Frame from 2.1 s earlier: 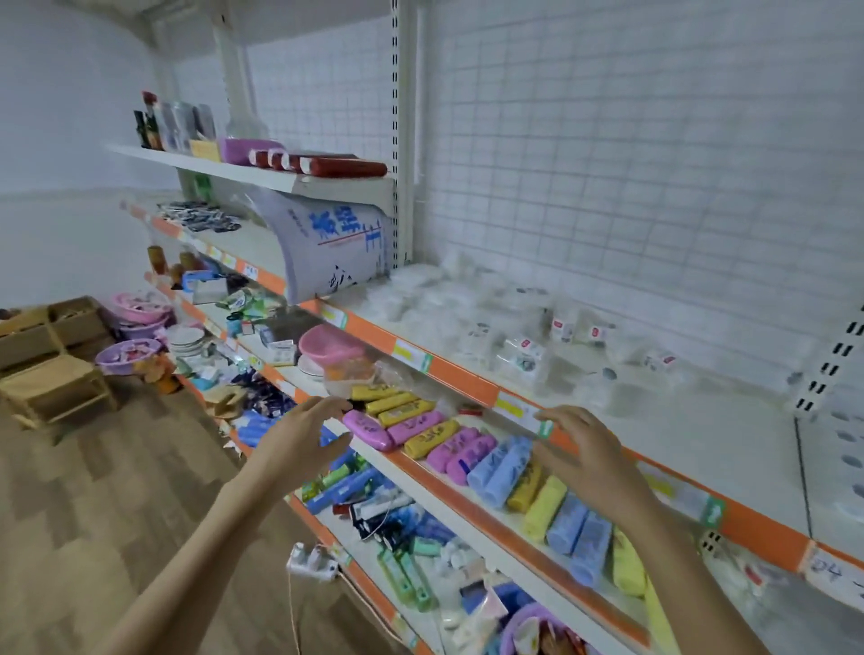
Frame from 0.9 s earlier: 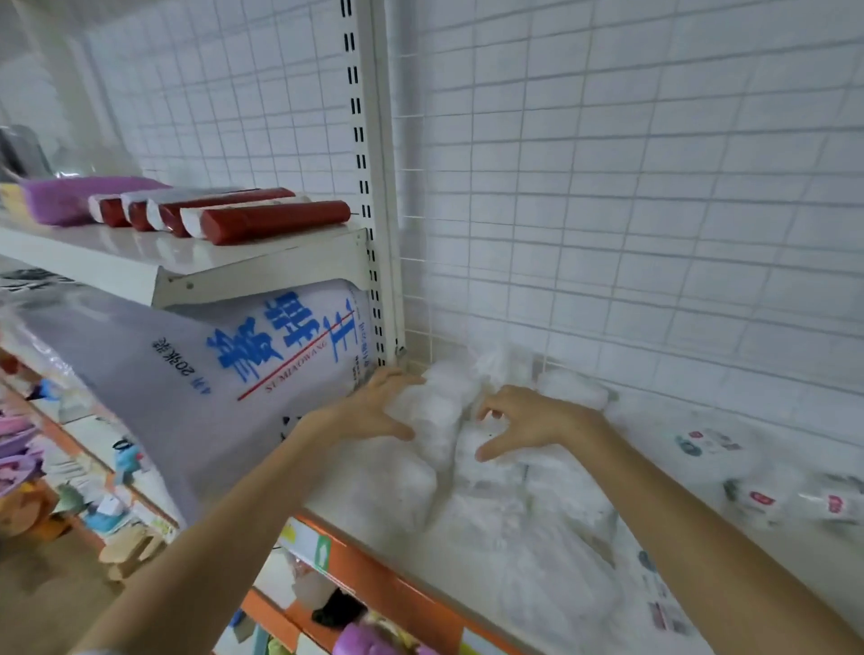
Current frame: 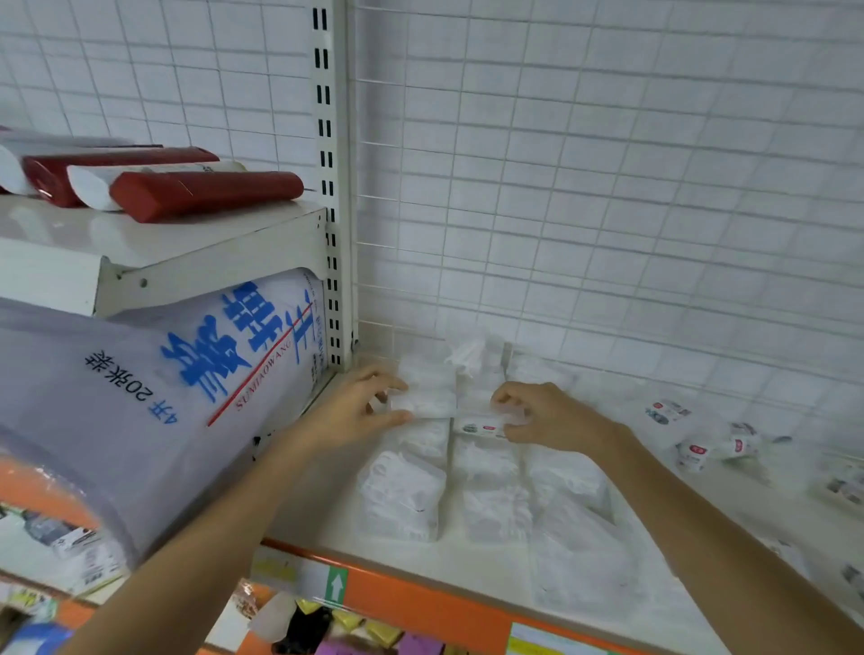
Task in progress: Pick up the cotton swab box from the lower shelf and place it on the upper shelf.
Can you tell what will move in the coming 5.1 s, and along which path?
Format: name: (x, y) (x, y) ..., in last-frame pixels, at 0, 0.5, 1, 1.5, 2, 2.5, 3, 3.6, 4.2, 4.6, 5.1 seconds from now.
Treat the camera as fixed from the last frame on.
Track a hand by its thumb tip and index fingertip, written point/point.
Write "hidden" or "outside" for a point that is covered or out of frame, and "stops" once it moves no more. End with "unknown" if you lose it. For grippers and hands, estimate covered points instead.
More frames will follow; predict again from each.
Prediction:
flat clear cotton swab box: (423, 401) (413, 401) (411, 400) (383, 405) (441, 482) outside hidden outside outside outside outside
flat clear cotton swab box: (486, 419) (493, 424) (487, 422) (486, 405) (701, 554) outside hidden hidden outside outside outside
left hand: (410, 414)/(408, 387) (403, 384)/(399, 375) (401, 428)/(400, 375) (381, 432)/(361, 380) (430, 518)/(433, 447) outside unknown
right hand: (501, 431)/(491, 407) (501, 410)/(493, 396) (501, 456)/(485, 395) (506, 429)/(485, 371) (707, 622)/(716, 515) outside unknown

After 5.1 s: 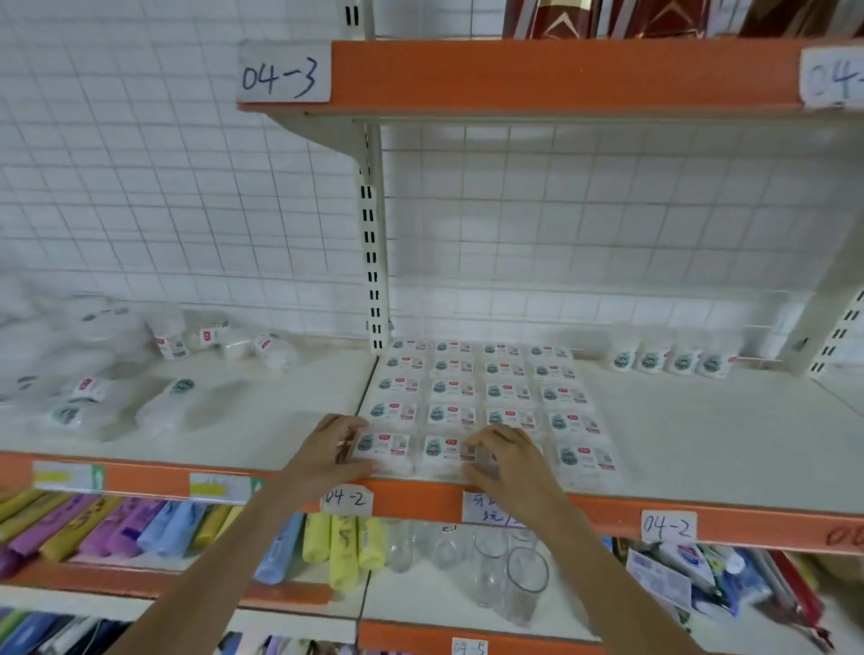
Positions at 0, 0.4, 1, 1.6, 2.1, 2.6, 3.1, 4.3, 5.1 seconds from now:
round cotton swab container: (170, 338) (170, 338) (170, 338) (170, 338) (170, 338) (170, 338) (172, 336) (161, 316) (243, 380)
round cotton swab container: (208, 335) (208, 335) (208, 335) (208, 335) (208, 335) (208, 335) (209, 331) (198, 316) (263, 416)
left hand: (372, 465)/(368, 425) (382, 464)/(372, 421) (314, 566)/(315, 536) outside outside outside (150, 324)/(153, 291) (128, 291)/(149, 284) (205, 351)/(222, 348)
right hand: (463, 464)/(465, 444) (468, 460)/(469, 444) (547, 582)/(552, 548) outside (38, 605)/(59, 561) (142, 407)/(141, 392) (186, 328)/(190, 309) (155, 297)/(172, 293) (202, 383)/(243, 373)

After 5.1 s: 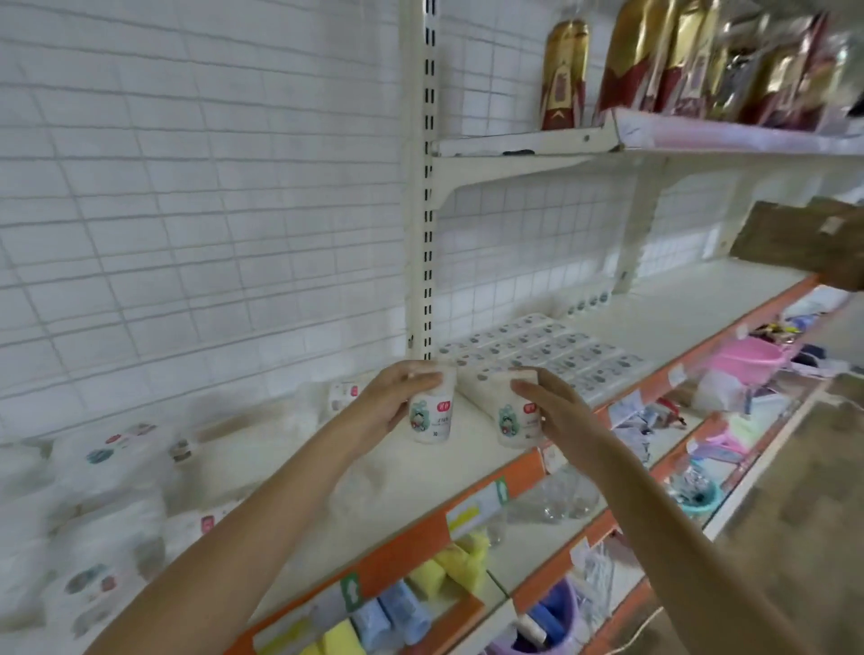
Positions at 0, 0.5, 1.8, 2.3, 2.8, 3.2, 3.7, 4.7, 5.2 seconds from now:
round cotton swab container: (432, 408) (708, 482) (626, 306) (602, 309) stops
round cotton swab container: (518, 409) outside (717, 294) (641, 291) (636, 289) (638, 288) (637, 288) (726, 280) hidden
left hand: (439, 381)/(444, 374) (752, 445)/(721, 446) (642, 291)/(626, 286) (618, 296)/(599, 293) (619, 293)/(602, 287) (618, 292)/(602, 288) (620, 292)/(596, 287) (747, 367)/(713, 370) outside
right hand: (508, 391)/(502, 377) outside/(848, 468) (708, 293)/(701, 282) (633, 294)/(621, 283) (629, 292)/(617, 281) (630, 290)/(617, 280) (630, 291)/(617, 279) (773, 342)/(741, 345) outside/(811, 482)

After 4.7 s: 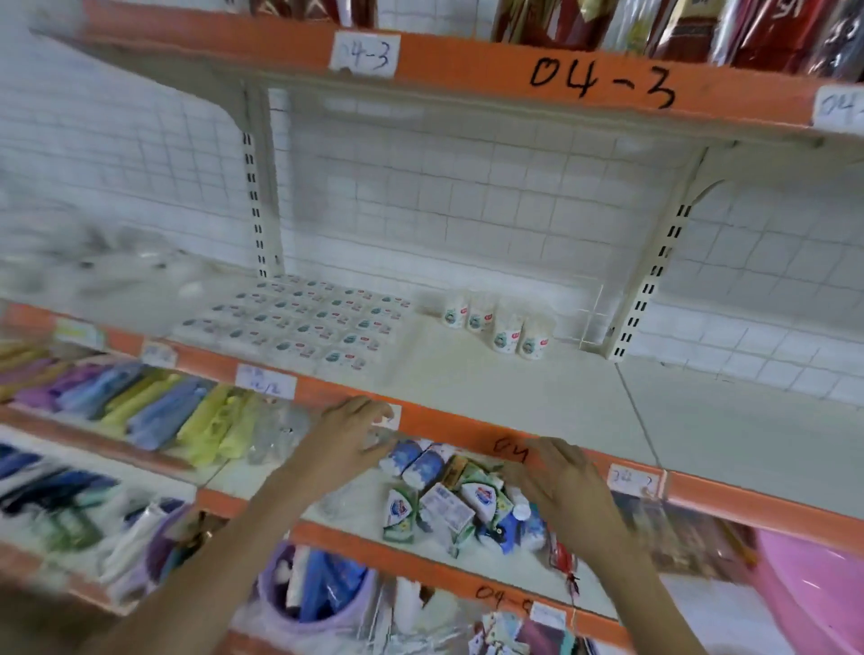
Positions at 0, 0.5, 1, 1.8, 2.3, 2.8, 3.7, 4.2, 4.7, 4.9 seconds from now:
round cotton swab container: hidden hidden hidden (132, 235) (132, 235) (187, 269) (142, 259) (140, 259) stops
round cotton swab container: hidden hidden hidden (83, 228) (166, 252) (173, 268) (128, 248) (136, 252) (146, 254) (144, 256)
left hand: (393, 442)/(388, 426) outside outside outside (58, 233)/(72, 221) (150, 267)/(172, 241) (111, 222)/(125, 231) (103, 230)/(124, 221) (95, 236)/(119, 224) (97, 236)/(117, 228)
right hand: (512, 467)/(517, 457) (152, 604)/(181, 546) outside (23, 251)/(34, 236) (147, 257)/(175, 237) (156, 276)/(175, 250) (121, 248)/(121, 225) (125, 242)/(149, 222) (122, 241)/(163, 228) (121, 239)/(154, 239)

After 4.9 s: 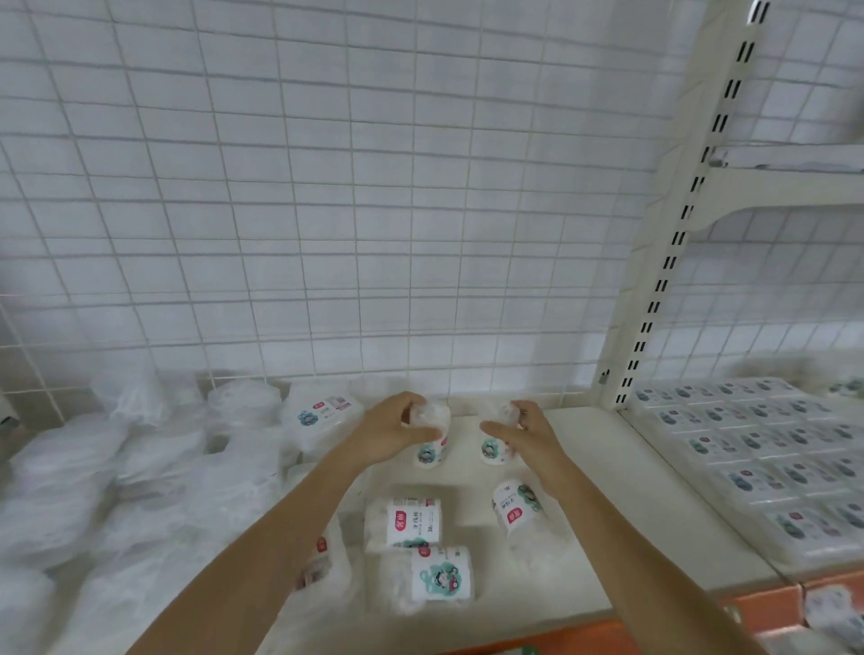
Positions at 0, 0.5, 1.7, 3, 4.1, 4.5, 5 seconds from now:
round cotton swab container: (429, 436) (565, 451) outside outside (853, 395) (853, 395) outside
round cotton swab container: (497, 435) (711, 505) outside outside outside stops
left hand: (441, 433)/(429, 404) (592, 435)/(590, 426) outside outside outside/(847, 371) outside/(842, 369) outside
right hand: (480, 424)/(503, 405) (696, 476)/(684, 450) outside outside outside outside outside

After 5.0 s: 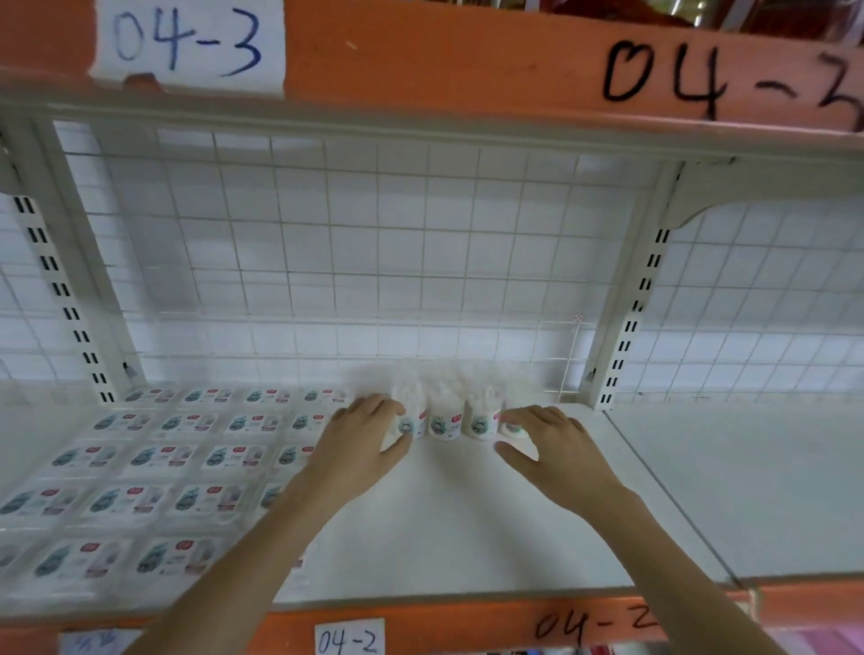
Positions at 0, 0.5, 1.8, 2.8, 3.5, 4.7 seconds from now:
left hand: (410, 432)/(403, 410) outside/(367, 642) unknown
right hand: (496, 438)/(497, 411) outside unknown

